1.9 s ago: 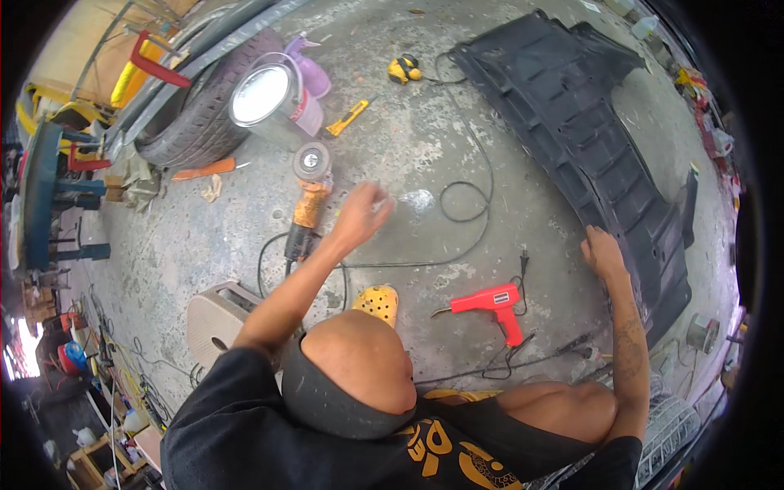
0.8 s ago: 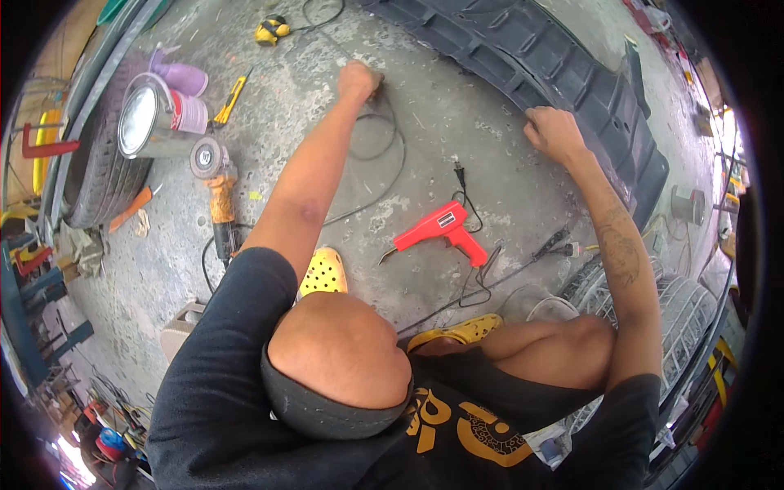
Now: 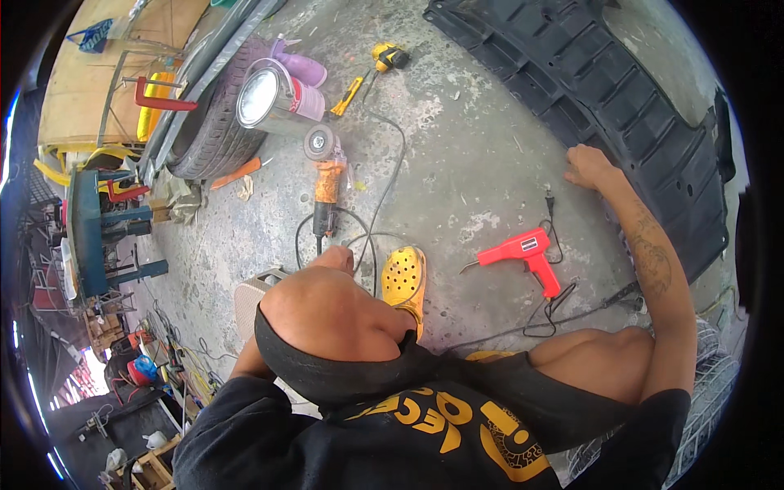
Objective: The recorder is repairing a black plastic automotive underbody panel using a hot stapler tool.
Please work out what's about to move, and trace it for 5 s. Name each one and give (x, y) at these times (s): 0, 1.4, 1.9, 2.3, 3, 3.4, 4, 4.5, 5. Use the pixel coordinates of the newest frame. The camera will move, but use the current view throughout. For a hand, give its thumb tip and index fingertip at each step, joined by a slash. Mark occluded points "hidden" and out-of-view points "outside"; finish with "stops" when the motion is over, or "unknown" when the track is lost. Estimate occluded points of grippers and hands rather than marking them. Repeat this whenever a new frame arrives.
black plastic underbody panel: (606, 104) (596, 122) stops
red hot stapler gun: (527, 247) (527, 247) (531, 233) (541, 237) (535, 175) (525, 247) stops
yellow extension socket with cord: (388, 58) (470, 159) (485, 173) (485, 173) (485, 173) (485, 173) (490, 182) (493, 190) (497, 188)
left hand: (353, 253)/(346, 245) (446, 185)/(447, 172) (518, 254)/(518, 222) (505, 253)/(515, 221) (511, 192)/(527, 147) (514, 263)/(518, 233) (489, 204)/(481, 171) (491, 216)/(498, 177) (495, 215)/(498, 173)
right hand: (568, 178)/(571, 161) (529, 187)/(535, 181) (534, 188)/(534, 186) (585, 199)/(589, 195) unknown

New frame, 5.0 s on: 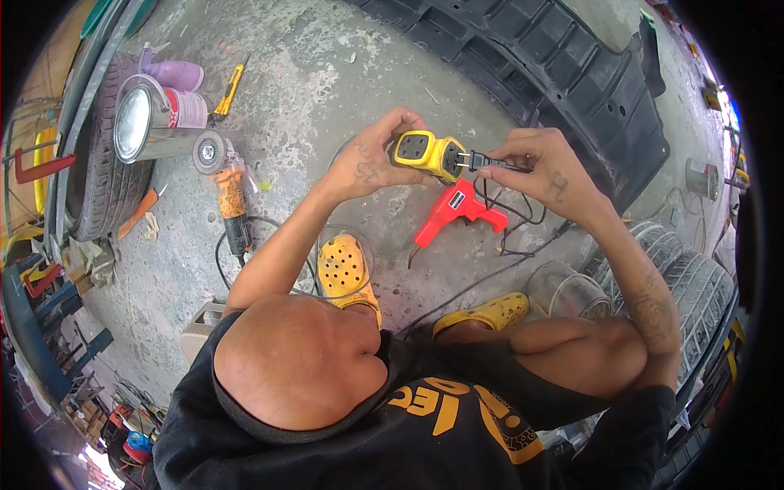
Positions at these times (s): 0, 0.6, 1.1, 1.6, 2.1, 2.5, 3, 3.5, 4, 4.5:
yellow extension socket with cord: (429, 154) (431, 155) (443, 152) (456, 174) (390, 124) stops
small clear bag of staples: (235, 158) (235, 158) (235, 158) (235, 158) (235, 158) (246, 161) (430, 123) (497, 107) (490, 92) (498, 109)
left hand: (428, 183)/(421, 135) (431, 187)/(426, 135) (442, 184)/(444, 139) (452, 194)/(461, 161) (412, 127)/(387, 103) (260, 181)/(243, 172) (408, 98)/(377, 120) (479, 113)/(458, 104) (484, 109)/(459, 101) (493, 109)/(474, 102)
right hand: (489, 176)/(494, 160) (485, 174)/(488, 164) (507, 160)/(508, 145) (492, 189)/(492, 172) (498, 158)/(486, 89) (502, 184)/(491, 123) (443, 148)/(413, 102) (483, 120)/(477, 115) (494, 110)/(495, 112) (491, 105)/(486, 113)

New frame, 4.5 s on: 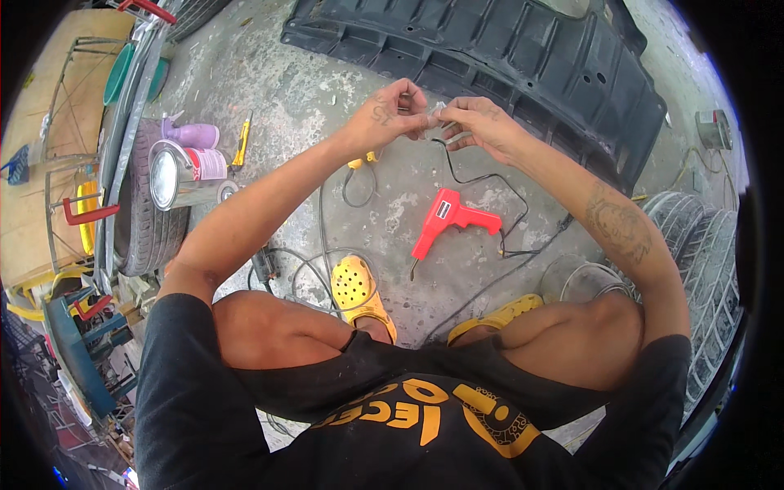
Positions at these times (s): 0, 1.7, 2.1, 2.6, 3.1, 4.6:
small clear bag of staples: (435, 115) (427, 111) (434, 116) (436, 122) (438, 123) (534, 205)
left hand: (437, 117)/(422, 115) (417, 117)/(418, 116) (414, 107)/(418, 112) (424, 112)/(426, 113) (423, 115)/(420, 121) (419, 206)/(423, 195)
right hand: (440, 113)/(441, 121) (441, 128)/(435, 106) (455, 126)/(442, 103) (446, 120)/(432, 109) (454, 120)/(442, 111) (544, 185)/(534, 181)

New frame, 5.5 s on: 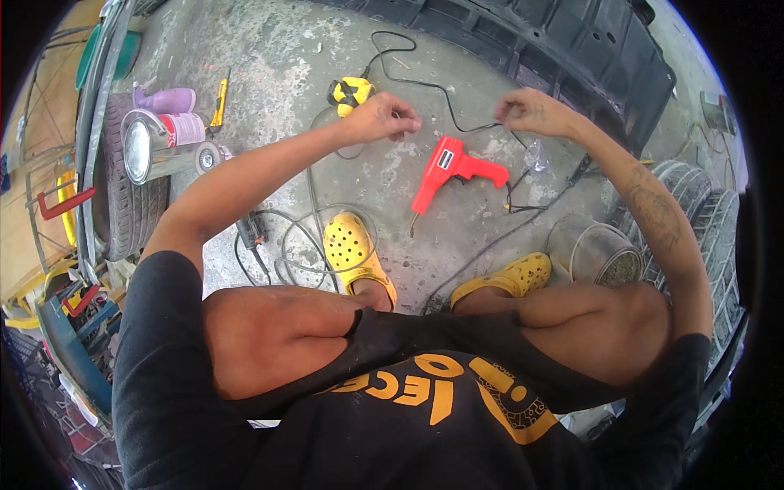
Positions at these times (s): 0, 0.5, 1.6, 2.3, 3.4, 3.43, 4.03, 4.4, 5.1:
red hot stapler gun: (447, 159) (447, 159) (441, 163) (460, 132) (564, 62) (553, 53) (111, 2) hidden (368, 115)
small metal staple: (414, 130) (459, 98) (412, 151) hidden hidden hidden hidden hidden (476, 81)
left hand: (420, 128)/(416, 129) (458, 99)/(453, 92) (407, 153)/(404, 148) (357, 72)/(358, 71) (428, 76)/(423, 65) (431, 75)/(424, 58) unknown
right hand: (512, 132)/(504, 120) (468, 98)/(461, 102) (478, 199)/(470, 160) (480, 179)/(468, 165) (517, 95)/(541, 80) (504, 88)/(531, 71) (503, 57)/(510, 43) (457, 137)/(459, 123) (481, 80)/(484, 79)

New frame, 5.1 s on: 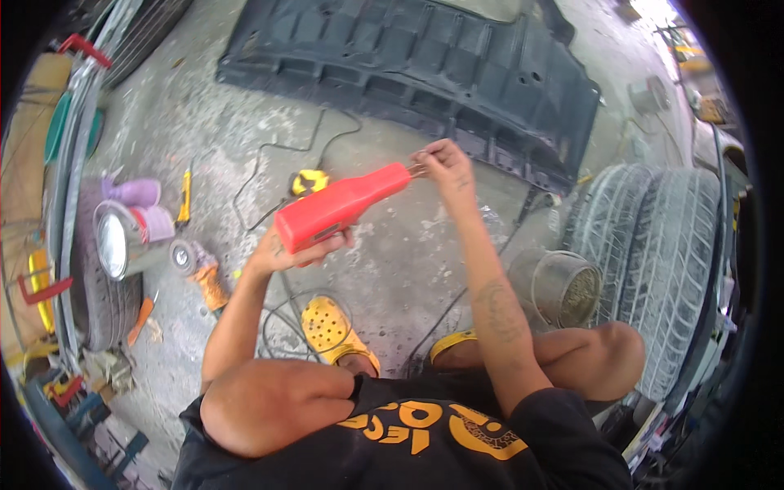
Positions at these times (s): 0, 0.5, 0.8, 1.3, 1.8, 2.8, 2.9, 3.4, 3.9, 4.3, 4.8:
red hot stapler gun: (328, 211) (291, 183) (309, 184) (297, 183) (297, 177) (325, 240) (327, 252) (327, 249) (332, 252) (330, 249) (313, 245)
small metal staple: (416, 157) (380, 168) (340, 193) (335, 196) (335, 195) (481, 151) (470, 145) (465, 139) (472, 147) (472, 152) (473, 156)
left hand: (338, 240)/(347, 217) (332, 206)/(325, 187) (344, 209)/(333, 197) (334, 199)/(326, 195) (332, 194)/(325, 190) (357, 247)/(352, 235) (355, 246)/(349, 228) (361, 251)/(359, 231) (366, 255)/(364, 233) (363, 259)/(359, 239) (362, 274)/(359, 254)
right hand: (421, 155)/(423, 154) (392, 164)/(384, 159) (352, 192)/(345, 188) (345, 196)/(339, 193) (343, 198)/(335, 188) (489, 158)/(483, 146) (489, 144)/(477, 139) (485, 130)/(470, 128) (483, 140)/(484, 138) (486, 146)/(484, 150) (493, 156)/(472, 149)

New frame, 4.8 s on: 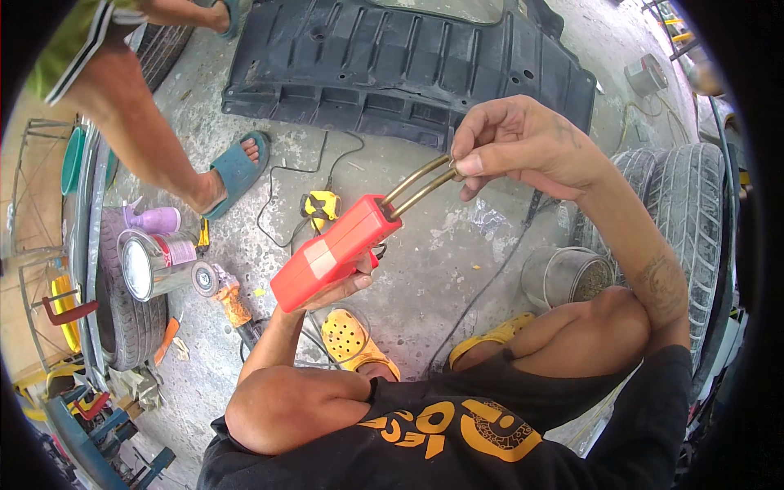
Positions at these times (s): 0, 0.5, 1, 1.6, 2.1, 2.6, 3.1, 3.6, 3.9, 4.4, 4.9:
black plastic underbody panel: (410, 67) (410, 67) (410, 67) (410, 67) (410, 67) (410, 67) (410, 67) (419, 69) (422, 69) (433, 109) (423, 120)
red hot stapler gun: (325, 260) (321, 266) (306, 281) (305, 295) (301, 287) (301, 279) (301, 278) (160, 278) (129, 250) outside (287, 89)
small metal staple: (454, 165) (459, 173) (464, 205) (473, 240) (467, 218) (463, 209) (450, 192) (247, 67) (243, 42) outside (416, 33)
left hand: (372, 283)/(368, 265) (373, 294)/(373, 268) (361, 309)/(355, 295) (360, 319)/(349, 315) (357, 305)/(339, 300) (356, 313)/(366, 256) (349, 317)/(365, 264) (237, 296)/(223, 269) (210, 277)/(190, 236) (369, 33)/(369, 10) (321, 128)/(322, 107)
right hand: (472, 164)/(454, 159) (476, 190)/(464, 169) (489, 212)/(485, 202) (498, 250)/(492, 246) (495, 227)/(488, 216) (480, 225)/(475, 199) (481, 207)/(473, 141) (455, 127)/(453, 100) (416, 146)/(418, 126) (388, 186)/(374, 173) (406, 204)/(405, 175)

